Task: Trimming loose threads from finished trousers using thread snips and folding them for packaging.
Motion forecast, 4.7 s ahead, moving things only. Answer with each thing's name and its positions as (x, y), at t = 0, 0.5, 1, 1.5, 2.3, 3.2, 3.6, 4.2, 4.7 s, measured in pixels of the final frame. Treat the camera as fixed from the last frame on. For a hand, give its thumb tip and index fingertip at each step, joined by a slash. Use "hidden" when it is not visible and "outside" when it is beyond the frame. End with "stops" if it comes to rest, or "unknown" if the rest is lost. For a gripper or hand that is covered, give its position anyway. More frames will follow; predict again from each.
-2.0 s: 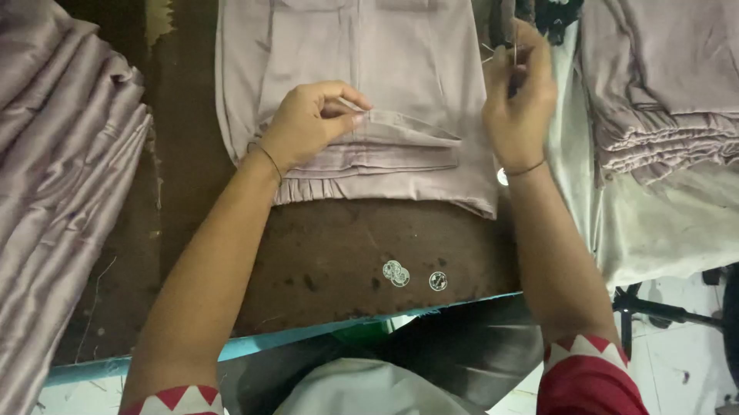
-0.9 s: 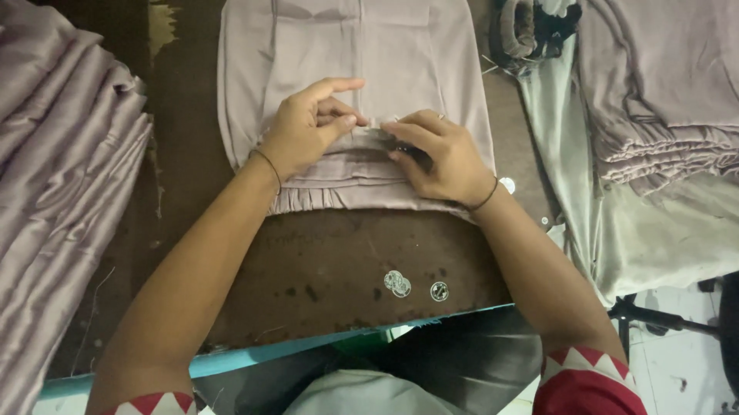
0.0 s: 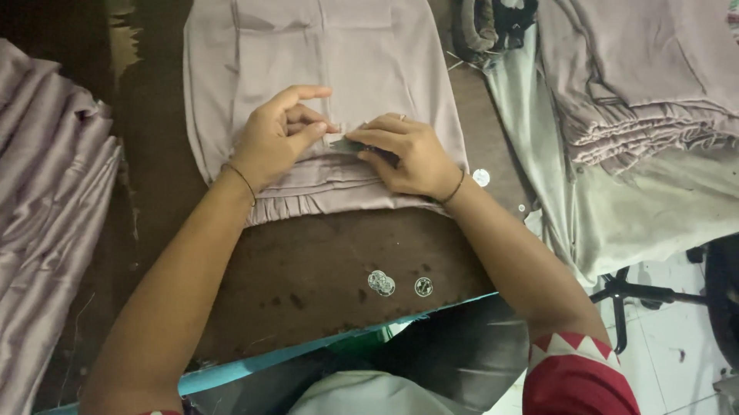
dark thread snips: (358, 148) (362, 148) (446, 107) (463, 100) (439, 121) (422, 113) (431, 111) (378, 117) (416, 92)
left hand: (322, 130)/(330, 91) (324, 132)/(332, 92) (327, 128)/(331, 97) (332, 139)/(338, 122) (257, 153)/(255, 147) (298, 128)/(291, 135) (294, 130)/(297, 135) (302, 125)/(315, 122) (326, 138)/(326, 131)
right hand: (357, 152)/(351, 138) (358, 150)/(350, 140) (416, 100)/(423, 70) (422, 96)/(451, 116) (414, 127)/(415, 125) (411, 127)/(407, 121) (405, 118)/(406, 118) (354, 118)/(348, 113) (394, 82)/(393, 63)

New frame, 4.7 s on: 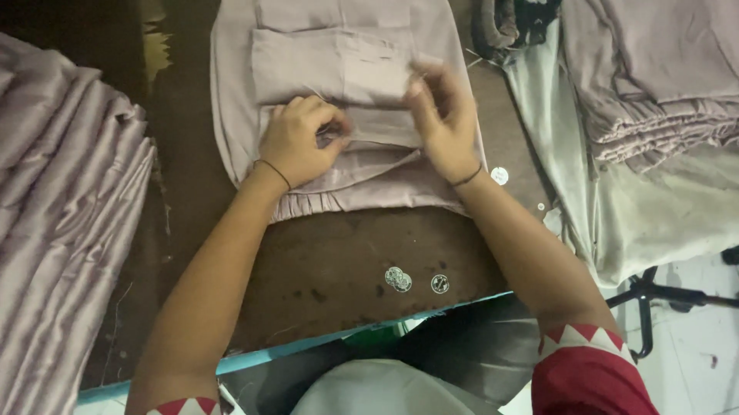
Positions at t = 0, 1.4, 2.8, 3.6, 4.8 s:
dark thread snips: (436, 95) (382, 136) (389, 108) (379, 136) (391, 127)
left hand: (347, 140)/(347, 133) (344, 122)/(342, 117) (349, 146)/(342, 139) (348, 129)/(343, 127) (308, 106)/(310, 107)
right hand: (414, 85)/(413, 66) (371, 142)/(370, 128) (384, 115)/(386, 100) (368, 145)/(365, 129) (377, 141)/(373, 122)

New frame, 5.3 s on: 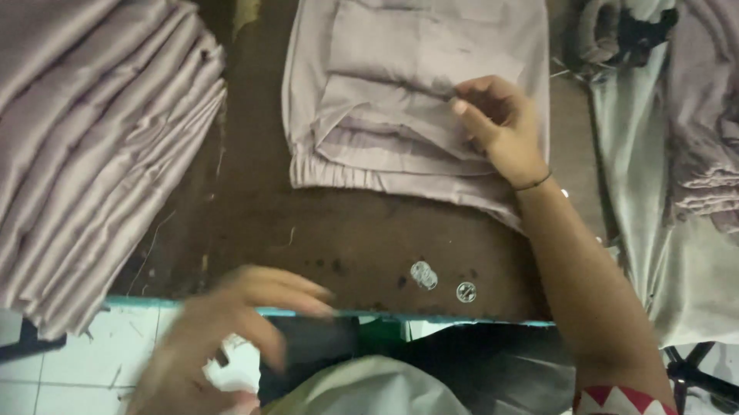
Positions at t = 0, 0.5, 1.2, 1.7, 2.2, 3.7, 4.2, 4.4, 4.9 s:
dark thread snips: (479, 105) (466, 104) (424, 137) (414, 150) (412, 155) (418, 152) (493, 114) (557, 112) (503, 140)
left hand: (252, 397)/(279, 371) (388, 311)/(396, 328) (377, 153)/(372, 145) (370, 138)/(370, 133) (370, 159)/(381, 124) (329, 105)/(331, 97) (328, 105)/(326, 94) (321, 105)/(324, 96) (309, 100)/(310, 94)
right hand: (456, 104)/(461, 96) (455, 105)/(463, 100) (409, 149)/(412, 125) (395, 159)/(399, 134) (401, 162)/(401, 144) (401, 163)/(402, 136) (462, 113)/(466, 95) (527, 120)/(544, 134) (497, 158)/(495, 154)

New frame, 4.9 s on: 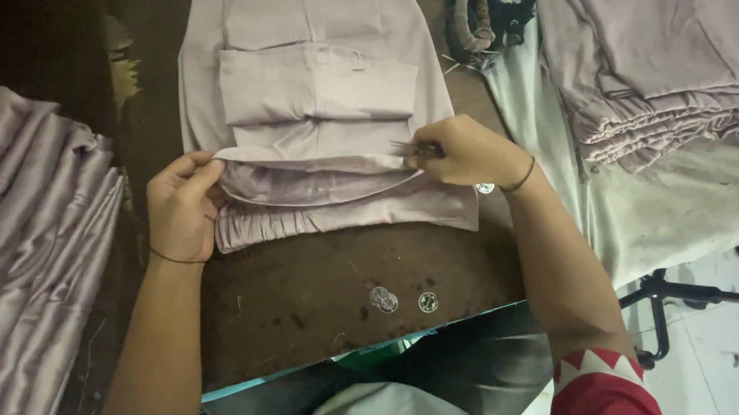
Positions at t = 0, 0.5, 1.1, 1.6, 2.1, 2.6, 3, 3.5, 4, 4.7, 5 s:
dark thread snips: (420, 149) (431, 141) (434, 137) (435, 144) (420, 156) (422, 159) (424, 157) (417, 163) (412, 164) (459, 105) (462, 104)
left hand: (219, 163)/(219, 156) (361, 190)/(374, 179) (393, 163)/(388, 161) (383, 148)/(386, 151) (392, 150)/(393, 153) (395, 154)/(396, 153) (396, 152)/(399, 154) (395, 151)/(396, 153) (391, 150)/(395, 150) (392, 164)/(390, 150) (386, 162)/(390, 169)
right hand: (420, 168)/(418, 163) (421, 162)/(418, 161) (426, 158)/(418, 161) (429, 154)/(412, 140) (413, 173)/(412, 157) (420, 168)/(412, 157) (417, 176)/(410, 153) (424, 179)/(424, 156) (417, 176)/(425, 164) (457, 120)/(456, 95) (453, 116)/(456, 94)

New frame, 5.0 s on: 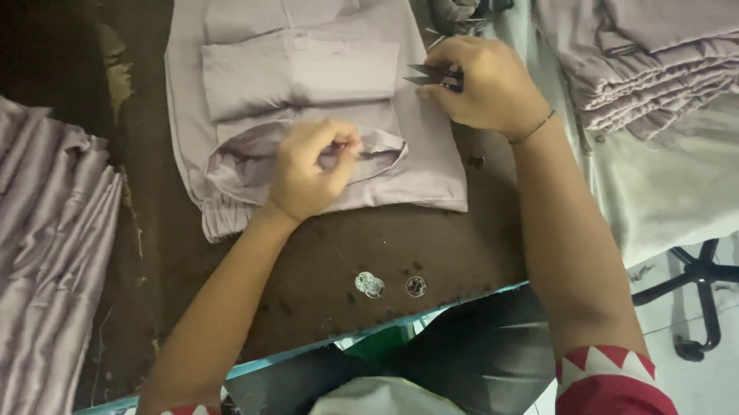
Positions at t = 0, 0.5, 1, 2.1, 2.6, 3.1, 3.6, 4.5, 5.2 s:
mauve satin trousers: (300, 104) (301, 107) (301, 107) (287, 92) (294, 97) (283, 110) (283, 110) (259, 111) (261, 111)
dark thread snips: (436, 76) (436, 112) (418, 123) outside (419, 16) (481, 54) (461, 61) (385, 163) (360, 143)
left hand: (351, 141)/(354, 149) (259, 302)/(271, 285) (209, 208)/(199, 133) (188, 54)/(184, 36) (196, 57)/(170, 18) (197, 175)/(199, 159) (208, 179)/(199, 159) (243, 239)/(232, 192) (269, 186)/(263, 178)
right hand: (429, 90)/(429, 66) (410, 143)/(411, 126) (410, 158)/(390, 131) (377, 23)/(387, 20) (393, 21)/(394, 17) (467, 48)/(477, 54) (457, 74)/(457, 61) (378, 217)/(370, 166) (346, 146)/(332, 138)

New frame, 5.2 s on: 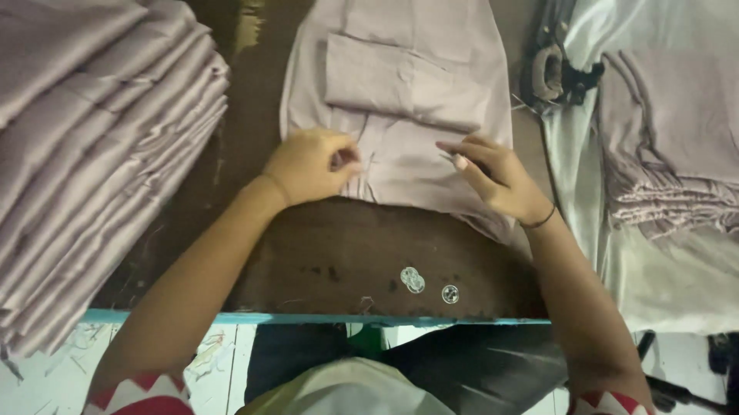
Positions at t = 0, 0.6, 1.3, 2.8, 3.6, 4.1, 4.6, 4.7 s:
dark thread snips: (468, 163) (409, 156) (429, 155) (483, 127) (498, 122) (493, 123) (506, 130) (510, 143)
left hand: (358, 170)/(354, 162) (362, 162)/(363, 153) (339, 139)/(332, 145) (283, 93)/(259, 125) (348, 216)/(354, 163) (353, 150)/(348, 147) (349, 150)/(346, 145) (350, 147)/(342, 150)
right hand: (459, 161)/(442, 151) (395, 160)/(390, 142) (412, 149)/(400, 137) (474, 122)/(463, 114) (491, 110)/(479, 104) (474, 123)/(479, 103) (486, 129)/(503, 143) (488, 143)/(512, 162)

